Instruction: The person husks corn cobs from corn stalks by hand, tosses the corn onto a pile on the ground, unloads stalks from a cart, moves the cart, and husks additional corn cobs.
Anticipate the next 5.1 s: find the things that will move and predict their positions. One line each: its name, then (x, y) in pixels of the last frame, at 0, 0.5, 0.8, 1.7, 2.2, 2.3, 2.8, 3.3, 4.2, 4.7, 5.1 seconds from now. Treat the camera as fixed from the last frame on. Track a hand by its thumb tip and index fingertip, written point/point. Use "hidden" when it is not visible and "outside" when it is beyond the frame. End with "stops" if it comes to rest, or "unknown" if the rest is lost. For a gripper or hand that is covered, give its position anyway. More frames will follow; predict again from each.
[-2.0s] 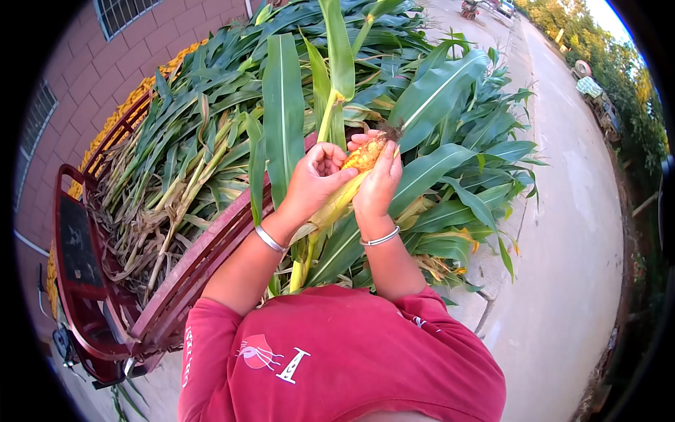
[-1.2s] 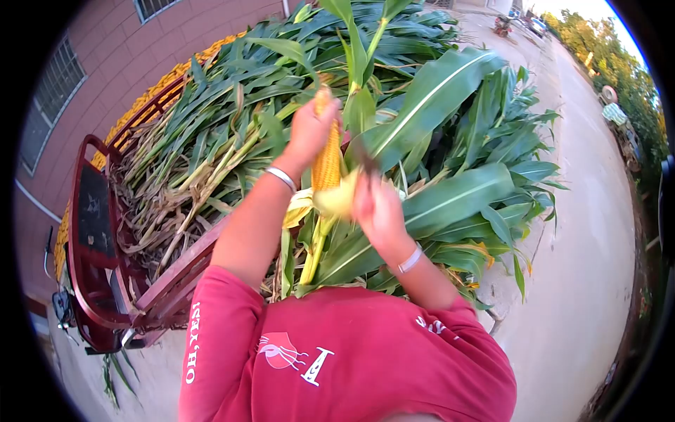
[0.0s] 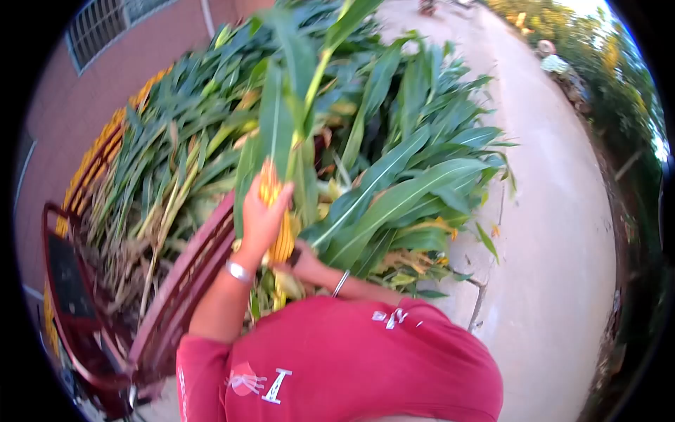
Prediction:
yellow corn cob: (277, 216) (229, 217) (204, 223) (245, 224) (228, 210) (228, 211) (267, 209) (300, 210) (255, 254) (251, 233) (279, 240)
leafy corn stalk: (298, 148) (323, 204) (375, 186) (332, 194) stops
yellow-green corn husk: (287, 283) (311, 270) (363, 243) (344, 241) (335, 240) (335, 240) (330, 243) (297, 243) (328, 243) (327, 244) (344, 243)
white corn husk tuft: hidden (263, 236) (244, 235) (275, 255) (295, 268) (292, 269) (216, 222) (245, 217) (206, 206) (190, 204) hidden
left hand: (294, 187)/(283, 181) (201, 203)/(213, 202) (171, 206)/(188, 200) (213, 199)/(223, 201) (212, 203)/(223, 191) (222, 207)/(232, 194) (265, 222)/(249, 211) (266, 240)/(265, 238) (211, 209)/(224, 226) (194, 203)/(206, 218) (288, 240)/(277, 230)
right hand: (273, 264)/(275, 245) (302, 266)/(319, 254) (369, 228)/(381, 211) (268, 248)/(274, 221) (263, 246)/(260, 234) (262, 249)/(257, 239) (255, 251)/(251, 225) (263, 225)/(269, 194) (276, 276)/(269, 252) (256, 251)/(248, 249) (284, 268)/(283, 248)

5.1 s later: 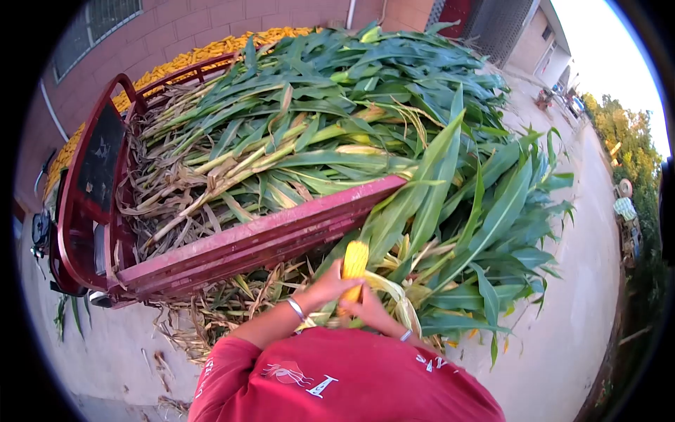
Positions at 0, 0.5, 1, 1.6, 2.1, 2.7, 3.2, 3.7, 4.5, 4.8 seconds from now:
yellow corn cob: (353, 272) (282, 107) hidden hidden hidden hidden hidden hidden hidden hidden
yellow-green corn husk: (400, 300) (370, 276) (370, 268) stops
long yellowish corn stalk: (258, 166) (258, 166) (258, 166) (258, 166) (258, 166) (258, 166) (275, 168) (291, 155) (318, 120) (308, 156)
left hand: (364, 279)/(354, 260) (251, 116)/(256, 122) (258, 186)/(257, 184) (293, 241)/(298, 238) (303, 181)/(301, 171) (278, 181)/(282, 166) (274, 176)/(271, 170) (289, 166)/(286, 158) (306, 133)/(303, 124) (299, 175)/(293, 165)
right hand: (345, 300)/(352, 280) (376, 278)/(373, 277) (345, 175)/(349, 178) (347, 171)/(351, 178) (346, 173)/(350, 179) (346, 172)/(350, 179) (346, 172)/(350, 178) (345, 173)/(350, 180) (349, 172)/(352, 179) (356, 174)/(358, 180)

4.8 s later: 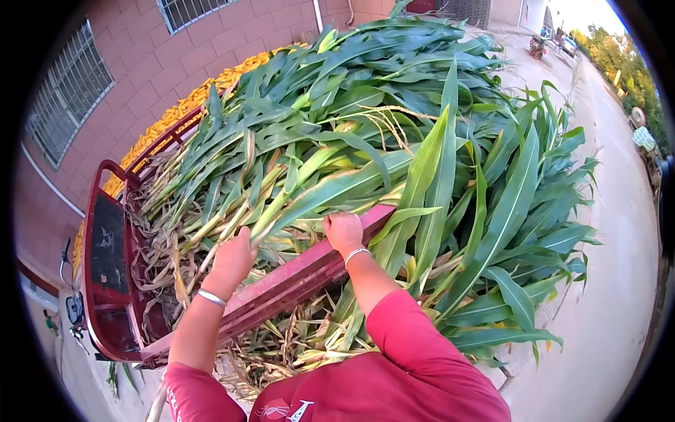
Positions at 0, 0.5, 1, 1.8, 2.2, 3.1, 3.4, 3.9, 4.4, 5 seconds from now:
long yellowish corn stalk: (258, 227) (243, 205) (266, 233) (260, 243) (260, 243) hidden hidden hidden hidden hidden
left hand: (256, 249)/(246, 240) (239, 222)/(234, 209) (263, 243)/(260, 230) (215, 285)/(219, 296) (213, 285)/(215, 294) (218, 305)/(219, 309) (223, 309)/(217, 305) (226, 419)/(231, 413) outside outside
right hand: (328, 219)/(333, 225) (327, 216)/(333, 222) (325, 215)/(332, 222) (322, 220)/(330, 224) (321, 219)/(328, 224) (317, 235)/(324, 225) (323, 223)/(327, 213) (153, 358)/(156, 350) (138, 347)/(145, 344) (149, 339)/(152, 334)

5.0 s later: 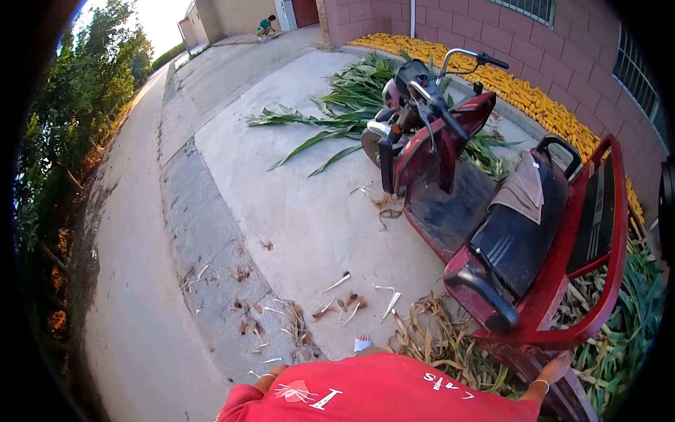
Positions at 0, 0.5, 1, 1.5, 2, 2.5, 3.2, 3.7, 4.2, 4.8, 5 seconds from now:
left hand: (294, 366)/(292, 366) (259, 301)/(259, 305) (277, 151)/(278, 155) (278, 142)/(276, 146) (293, 114)/(292, 117) (331, 80)/(331, 83) (393, 67)/(392, 69) (420, 71)/(418, 73) (456, 79)/(453, 78) (490, 87)/(489, 88) (505, 90)/(504, 90)
right hand: (565, 351)/(567, 350) (440, 352)/(444, 358) (355, 190)/(358, 194) (362, 137)/(363, 142) (360, 122)/(361, 126) (369, 101)/(369, 104) (425, 80)/(424, 84) (434, 86)/(433, 90) (517, 87)/(520, 89) (519, 98)/(519, 100) (526, 102)/(525, 104)

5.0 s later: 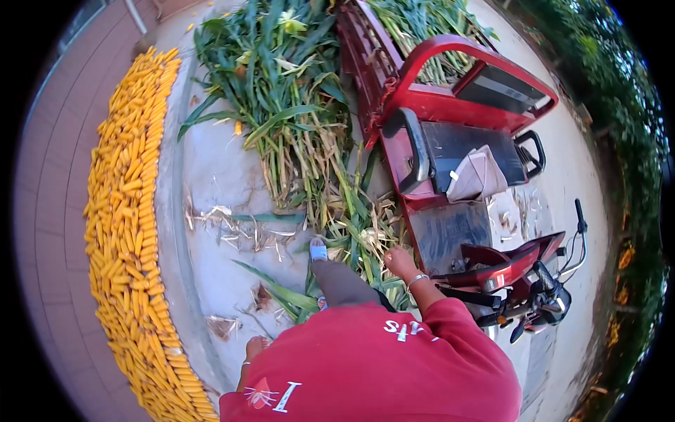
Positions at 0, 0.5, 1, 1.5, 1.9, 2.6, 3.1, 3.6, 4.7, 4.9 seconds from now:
left hand: (268, 342)/(271, 343) (239, 248)/(244, 251) (236, 206)/(237, 212) (444, 35)/(440, 17) (472, 61)/(480, 44) (474, 58)/(477, 43) (482, 59)/(481, 44) (487, 60)/(486, 46) (488, 51)/(483, 38) (488, 49)/(482, 37)
right hand: (387, 257)/(388, 259) (398, 133)/(406, 125) (407, 137)/(423, 134) (410, 139)/(427, 135) (374, 303)/(378, 306) (495, 203)/(500, 202) (510, 173)/(513, 173) (539, 141)/(543, 139) (548, 70)/(548, 66) (527, 55)/(527, 54)

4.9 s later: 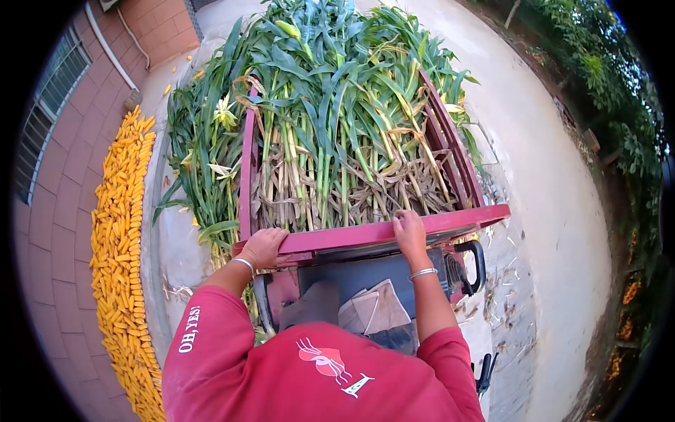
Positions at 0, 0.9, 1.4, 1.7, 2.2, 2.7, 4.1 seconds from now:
green corn stalk with unhusked ear: (343, 129) (343, 129) (340, 106) (339, 110) (340, 90) (347, 81) (322, 149)
left hand: (290, 255)/(288, 232) (286, 219)/(283, 220) (281, 204)/(279, 211) (284, 202)/(281, 210) (283, 203)/(281, 210) (299, 172)/(299, 179) (340, 140)/(345, 148)
right hand: (396, 219)/(401, 213) (374, 195)/(376, 197) (372, 167)/(379, 165) (367, 173)/(373, 169) (366, 145)/(373, 146) (416, 175)/(420, 180) (535, 184)/(539, 180)

